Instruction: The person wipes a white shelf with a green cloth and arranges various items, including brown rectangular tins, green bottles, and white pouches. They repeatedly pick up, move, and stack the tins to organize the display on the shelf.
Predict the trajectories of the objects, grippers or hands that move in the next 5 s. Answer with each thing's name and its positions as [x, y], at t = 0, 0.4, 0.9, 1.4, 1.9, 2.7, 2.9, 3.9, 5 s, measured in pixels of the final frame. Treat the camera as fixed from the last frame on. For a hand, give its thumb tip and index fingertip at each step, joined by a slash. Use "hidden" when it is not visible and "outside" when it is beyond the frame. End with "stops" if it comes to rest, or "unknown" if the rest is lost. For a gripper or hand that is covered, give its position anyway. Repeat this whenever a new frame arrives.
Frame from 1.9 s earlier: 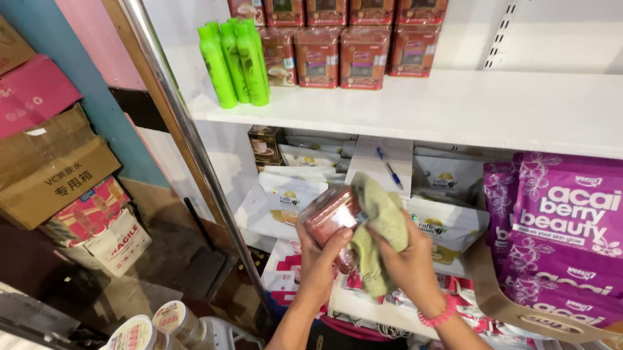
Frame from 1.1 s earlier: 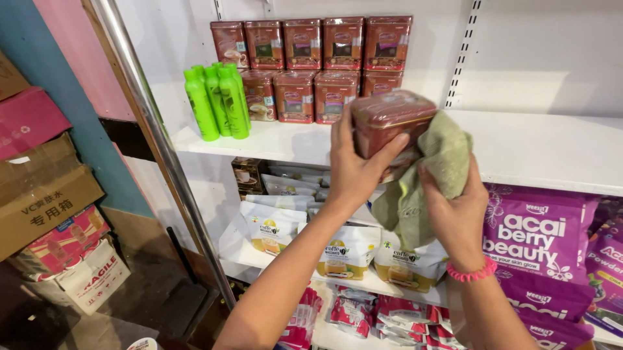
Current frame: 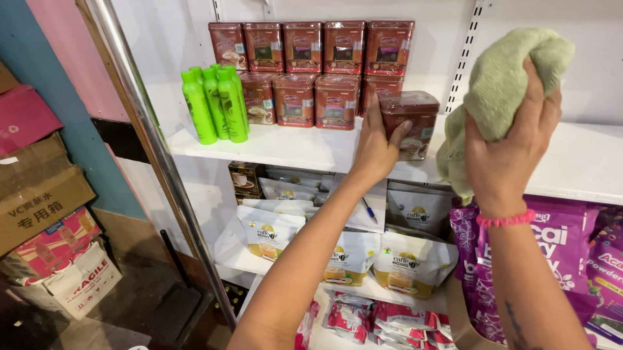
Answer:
brown rectangular tin: [408, 125] [402, 126] [400, 127] [398, 119] [395, 118] [395, 118] [395, 118] [395, 118] [346, 121]
green cloth: [501, 97] [463, 138] [471, 143] stops
brown rectangular tin: [336, 102] [336, 102] [336, 102] [336, 102] [327, 105] [329, 107] [329, 107] [317, 121] [299, 120]
left hand: [408, 123]/[370, 90] [391, 140]/[382, 89] [385, 145]/[369, 93] [331, 139]/[311, 94] [304, 134]/[295, 91] [314, 127]/[309, 91] [316, 130]/[306, 89] [331, 134]/[296, 83] [320, 130]/[267, 88]
right hand: [473, 117]/[528, 70] [444, 127]/[468, 83] [389, 145]/[405, 83] [399, 130]/[418, 84] [331, 117]/[329, 73] [320, 114]/[326, 86] [324, 102]/[329, 79] [330, 108]/[338, 72] [328, 119]/[358, 70]

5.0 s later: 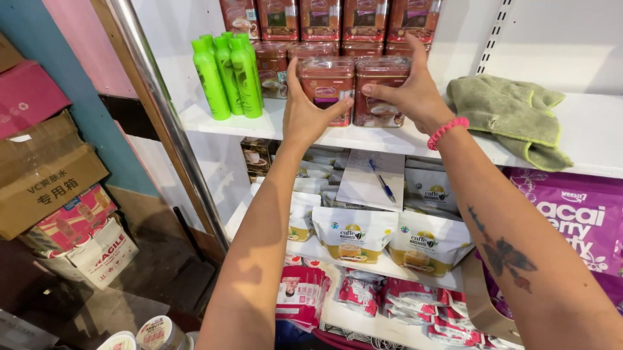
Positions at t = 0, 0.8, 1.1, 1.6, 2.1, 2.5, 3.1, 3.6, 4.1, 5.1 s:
brown rectangular tin: [381, 92] [396, 97] stops
left hand: [351, 103]/[291, 54] [307, 187]/[267, 135] [285, 266]/[244, 232] [300, 338]/[272, 308] [275, 339]/[249, 305] [276, 342]/[252, 302] [293, 302]/[265, 262] [297, 244]/[259, 208] [293, 233]/[252, 199] [304, 230]/[262, 198]
right hand: [362, 90]/[399, 31] [301, 167]/[317, 110] [298, 250]/[311, 207] [300, 332]/[307, 295] outside/[275, 315] outside/[277, 314] [300, 316]/[295, 274] [302, 233]/[282, 205] [300, 216]/[284, 190] [315, 245]/[312, 211]

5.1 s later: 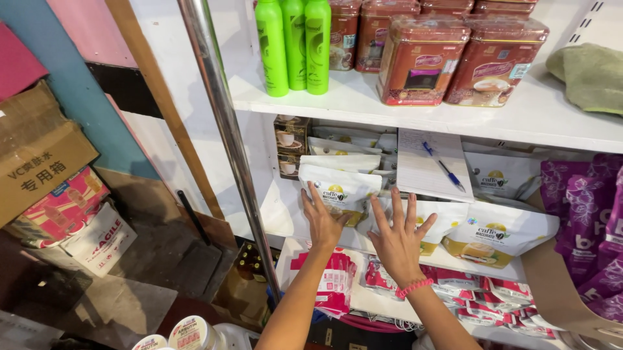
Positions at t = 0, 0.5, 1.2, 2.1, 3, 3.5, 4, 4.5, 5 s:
bunch of green bottles: [293, 47] [293, 47] [293, 47] [293, 47] [293, 47] [293, 47] [293, 47] [300, 36] [301, 35]
left hand: [351, 218]/[307, 183] [372, 233]/[336, 210] [400, 234]/[372, 208] [373, 221]/[343, 195] [393, 228]/[364, 196] [404, 122]/[358, 75] [333, 66]/[236, 10] [318, 68]/[264, 18] [307, 69]/[264, 16]
right hand: [370, 234]/[372, 199] [393, 230]/[411, 198] [408, 241]/[416, 210] [411, 243]/[403, 221] [412, 250]/[403, 226] [491, 153]/[533, 105] [381, 127]/[400, 50] [311, 71]/[342, 17] [310, 59]/[322, 28]

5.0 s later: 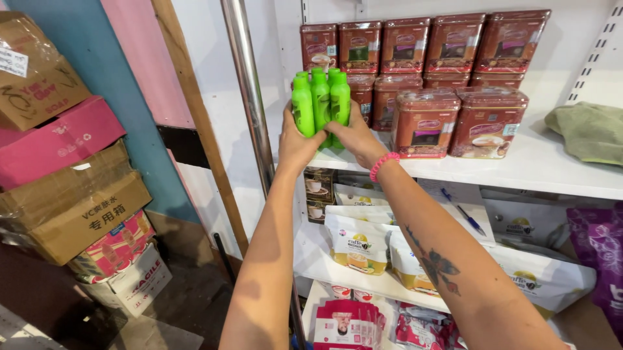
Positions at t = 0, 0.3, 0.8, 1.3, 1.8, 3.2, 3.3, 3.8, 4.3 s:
green cloth: [590, 132] [590, 132] [590, 132] [620, 133] [581, 144] outside outside [596, 147] outside
left hand: [324, 132]/[293, 95] [333, 133]/[278, 100] [469, 161]/[456, 117] [581, 151]/[577, 110] [620, 129]/[593, 107] [592, 133]/[543, 127] [593, 134]/[543, 129] [600, 131]/[548, 122] outside/[563, 136]
right hand: [327, 124]/[337, 100] [332, 132]/[368, 94] [539, 109]/[592, 51] outside [560, 175]/[545, 156] outside outside [572, 170]/[563, 146] outside

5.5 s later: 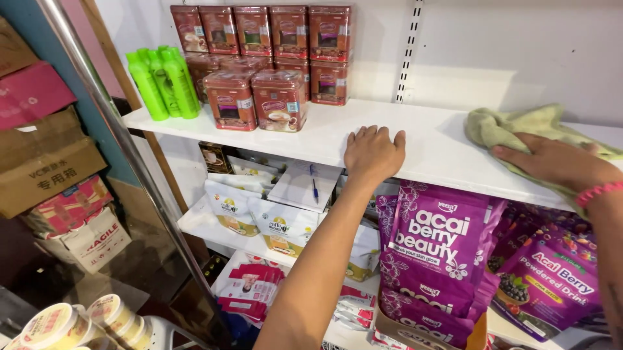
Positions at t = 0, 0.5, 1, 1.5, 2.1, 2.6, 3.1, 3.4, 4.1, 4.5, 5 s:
green cloth: [531, 141] [480, 143] [443, 129] [509, 116] outside outside [477, 136] [573, 159] [563, 142] outside outside
left hand: [400, 134]/[383, 139] [394, 126]/[378, 138] [396, 111]/[379, 125] [402, 129]/[377, 128] [433, 132]/[410, 134] [431, 121]/[413, 127] [435, 115]/[418, 125] [441, 118]/[423, 132] [502, 138]/[486, 143] [454, 135]/[446, 134] [469, 129]/[457, 133]
right hand: [493, 151]/[519, 133] [467, 166]/[465, 141] [406, 156]/[408, 131] [477, 133]/[484, 115] [613, 160]/outside [576, 136]/[599, 139] [442, 157]/[448, 135] [535, 175]/[549, 154] [518, 155]/[525, 151] [581, 150]/[587, 151] [562, 138]/[579, 138]

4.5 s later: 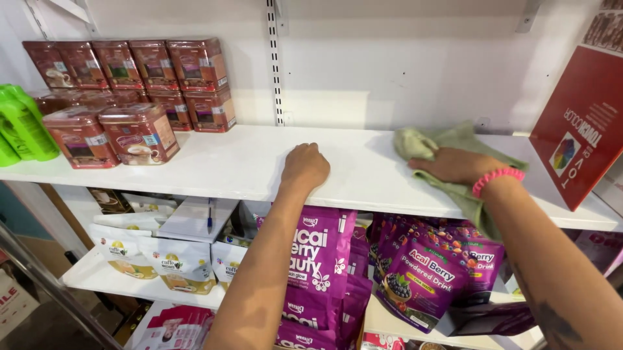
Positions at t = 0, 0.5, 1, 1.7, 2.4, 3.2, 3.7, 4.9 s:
green cloth: [456, 160] [454, 141] [409, 162] [372, 141] [469, 147] [336, 142] [462, 150] [228, 147]
left hand: [315, 158]/[313, 157] [323, 152]/[319, 156] [322, 155]/[319, 159] [317, 145]/[315, 143] [325, 147]/[321, 154] [296, 137]/[295, 154] [253, 154]/[251, 166] [161, 144]/[101, 114]
right hand: [408, 163]/[425, 161] [405, 152]/[426, 149] [387, 186]/[403, 161] [335, 157]/[356, 147] [441, 156]/[466, 155] [312, 161]/[337, 157] [426, 159]/[451, 156] [203, 162]/[234, 159]

